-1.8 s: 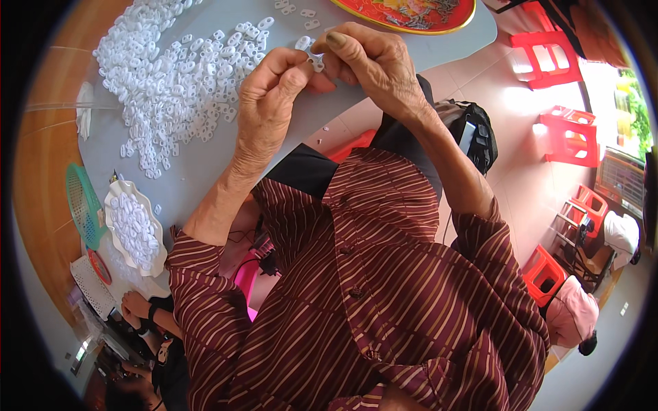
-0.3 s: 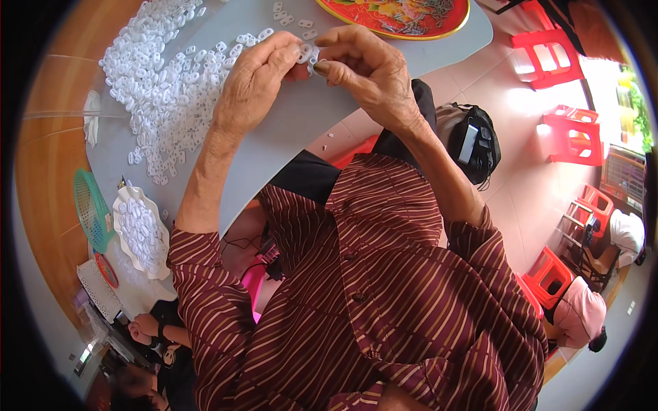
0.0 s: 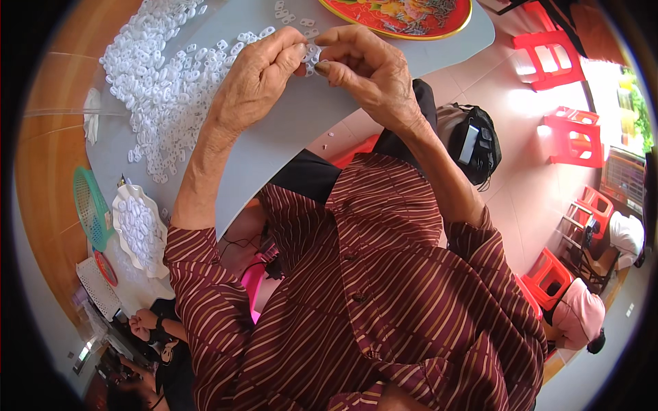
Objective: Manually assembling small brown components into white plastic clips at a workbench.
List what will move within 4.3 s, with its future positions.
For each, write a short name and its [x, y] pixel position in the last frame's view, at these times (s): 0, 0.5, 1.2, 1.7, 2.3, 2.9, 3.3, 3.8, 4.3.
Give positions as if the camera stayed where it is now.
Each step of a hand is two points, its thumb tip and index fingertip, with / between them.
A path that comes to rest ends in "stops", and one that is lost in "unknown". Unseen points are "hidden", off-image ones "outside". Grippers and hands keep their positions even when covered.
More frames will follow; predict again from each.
white plastic clip half: [313, 62] [316, 57] [317, 67] [320, 69] [318, 74] [321, 84] [321, 67] hidden hidden
white plastic clip half: [311, 52] [320, 50] [316, 59] [319, 61] [318, 67] [320, 80] [320, 65] hidden hidden
left hand: [304, 43]/[299, 53] [310, 43]/[304, 58] [304, 53]/[302, 58] [309, 57]/[301, 72] [306, 59]/[297, 70] [307, 73]/[307, 82] [307, 64]/[305, 72] [307, 78]/[316, 95] [337, 89]/[335, 90]
right hand: [325, 69]/[322, 44] [328, 62]/[324, 41] [312, 81]/[313, 48] [323, 80]/[317, 52] [310, 89]/[314, 54] [314, 96]/[323, 77] [321, 78]/[321, 58] outside [277, 39]/[267, 34]

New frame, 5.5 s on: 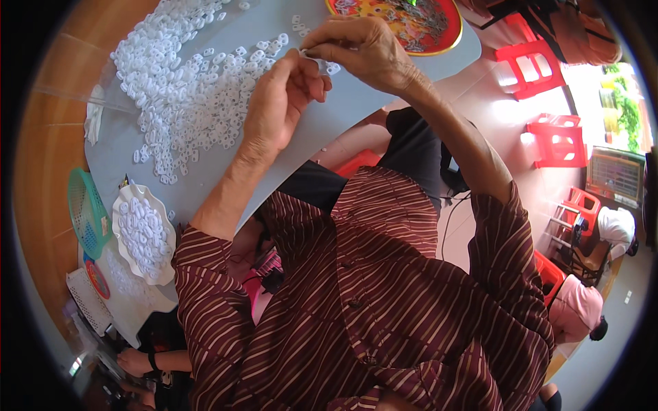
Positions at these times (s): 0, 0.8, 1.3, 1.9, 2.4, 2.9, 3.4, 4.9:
white plastic clip half: [305, 54] [320, 67] [318, 68] [302, 73] [314, 83] [325, 93] [322, 96] [296, 68]
left hand: [291, 54]/[314, 74] [315, 72]/[324, 84] [319, 74]/[322, 85] [296, 74]/[305, 82] [337, 109]/[337, 103] [323, 97]/[321, 92] [318, 100]/[317, 95] [290, 68]/[299, 78]
right hand: [316, 51]/[307, 43] [330, 63]/[320, 47] [334, 66]/[330, 59] [346, 57]/[346, 53] [306, 32]/[293, 29] [347, 9]/[341, 6] [377, 21]/[370, 20] [342, 61]/[332, 53]

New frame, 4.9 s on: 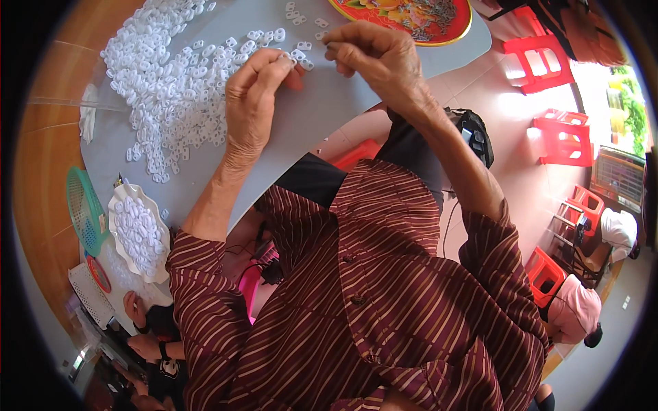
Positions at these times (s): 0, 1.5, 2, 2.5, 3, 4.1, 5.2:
white plastic clip half: [289, 59] [306, 61] [309, 65] [311, 68] [311, 68] [319, 73] [318, 71]
small metal spring: [327, 45] [319, 57] [315, 62] [317, 66] stops
left hand: [282, 59]/[293, 69] [302, 65]/[310, 73] [307, 67]/[311, 75] [308, 71]/[310, 80] [313, 76]/[309, 81] [316, 78]/[318, 83] [317, 75]/[322, 79]
right hand: [339, 50]/[328, 41] [328, 54]/[321, 53] [325, 59]/[321, 43] [327, 65]/[325, 45] [327, 68]/[328, 45] [329, 65]/[327, 69] [325, 64]/[325, 70]

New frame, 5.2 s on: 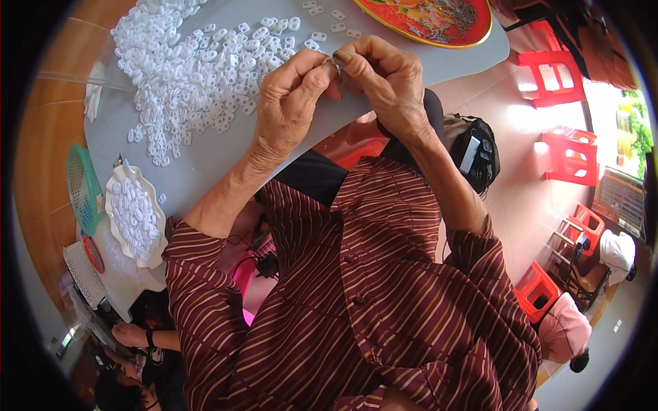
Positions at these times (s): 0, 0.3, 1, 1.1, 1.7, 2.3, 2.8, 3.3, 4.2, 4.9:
white plastic clip half: [332, 63] [334, 60] [345, 56] [345, 56] [346, 47] [345, 51] [342, 49] [344, 49] [347, 52] [335, 54]
white plastic clip half: hidden hidden [320, 20] [321, 23] [337, 48] [335, 35] [335, 37] [338, 36] [347, 42] [337, 46]
left hand: [331, 66]/[336, 72] [319, 52]/[317, 51] [307, 27]/[311, 12] [312, 27]/[315, 14] [331, 46]/[327, 45] [325, 36]/[329, 30] [328, 29]/[334, 27] [330, 28]/[334, 24] [337, 41]/[335, 45] [326, 44]/[320, 50]
right hand: [340, 57]/[339, 63] [344, 59]/[343, 60] [347, 61]/[345, 61] [345, 61]/[344, 61] [355, 48]/[347, 47] [349, 58]/[345, 49] [351, 54]/[352, 40] [350, 56]/[354, 38] [354, 58]/[355, 34] [346, 60]/[346, 38]

